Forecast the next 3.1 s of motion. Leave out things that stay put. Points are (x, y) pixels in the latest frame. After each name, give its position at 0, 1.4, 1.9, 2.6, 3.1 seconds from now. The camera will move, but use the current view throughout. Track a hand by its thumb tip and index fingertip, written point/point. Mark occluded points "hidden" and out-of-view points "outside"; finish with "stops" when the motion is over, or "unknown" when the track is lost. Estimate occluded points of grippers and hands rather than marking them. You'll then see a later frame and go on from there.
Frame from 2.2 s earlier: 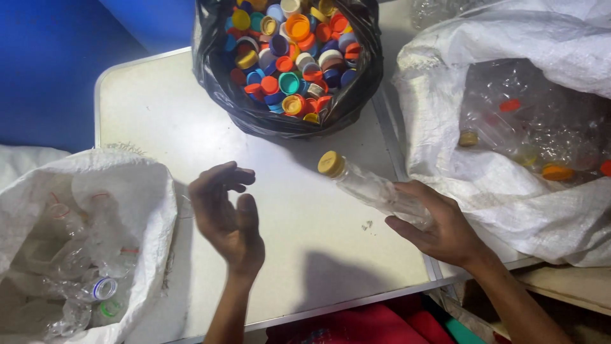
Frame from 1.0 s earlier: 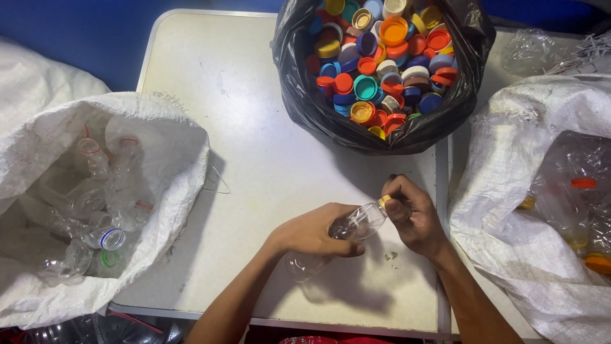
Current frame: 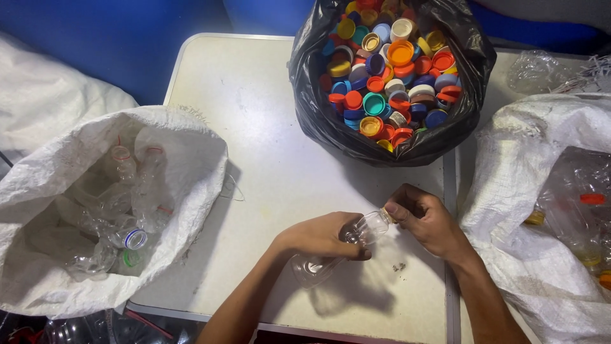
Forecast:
clear plastic bottle: (340, 247) (344, 238) (345, 235) (360, 233) (359, 240)
yellow bottle cap: (390, 212) (499, 228) (379, 74) stops
left hand: (367, 255)/(360, 245) (366, 239)/(368, 237) (360, 240)/(372, 226) (378, 249)/(369, 204) (384, 259)/(369, 234)
right hand: (388, 206)/(391, 216) (463, 221)/(499, 225) (427, 168)/(482, 128) (344, 237)/(349, 208) (350, 240)/(356, 205)

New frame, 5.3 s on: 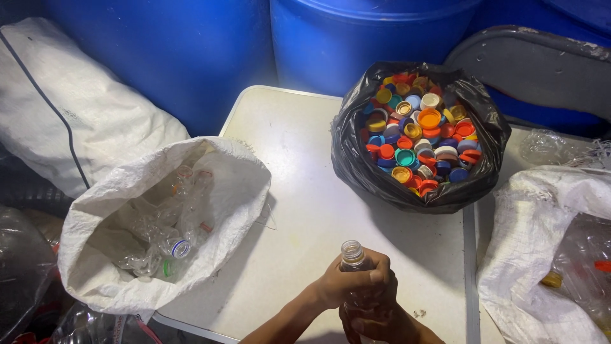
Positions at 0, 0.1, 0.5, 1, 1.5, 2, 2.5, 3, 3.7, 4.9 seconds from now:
clear plastic bottle: (360, 291) (362, 294) (365, 280) (372, 263) (366, 304) (369, 277) (371, 274) (365, 244) (258, 270) hidden
left hand: (377, 277)/(368, 289) (382, 278)/(369, 289) (387, 258)/(372, 276) (390, 245)/(385, 255) (376, 289)/(362, 301) (392, 252)/(376, 270) (392, 247)/(377, 268) (318, 217)/(353, 212) (369, 217)/(372, 224) (370, 223)/(371, 226)

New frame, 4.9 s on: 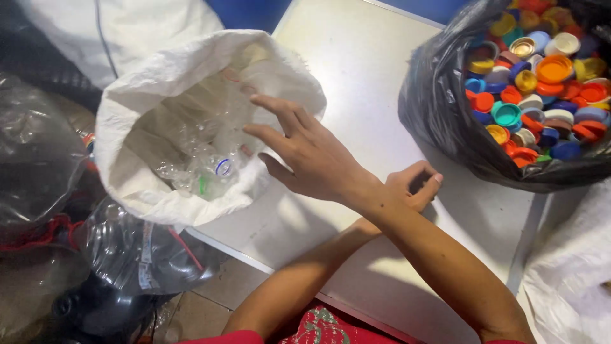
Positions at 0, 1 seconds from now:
left hand: (440, 181)/(437, 185) (465, 193)/(457, 202)
right hand: (262, 159)/(248, 126) outside

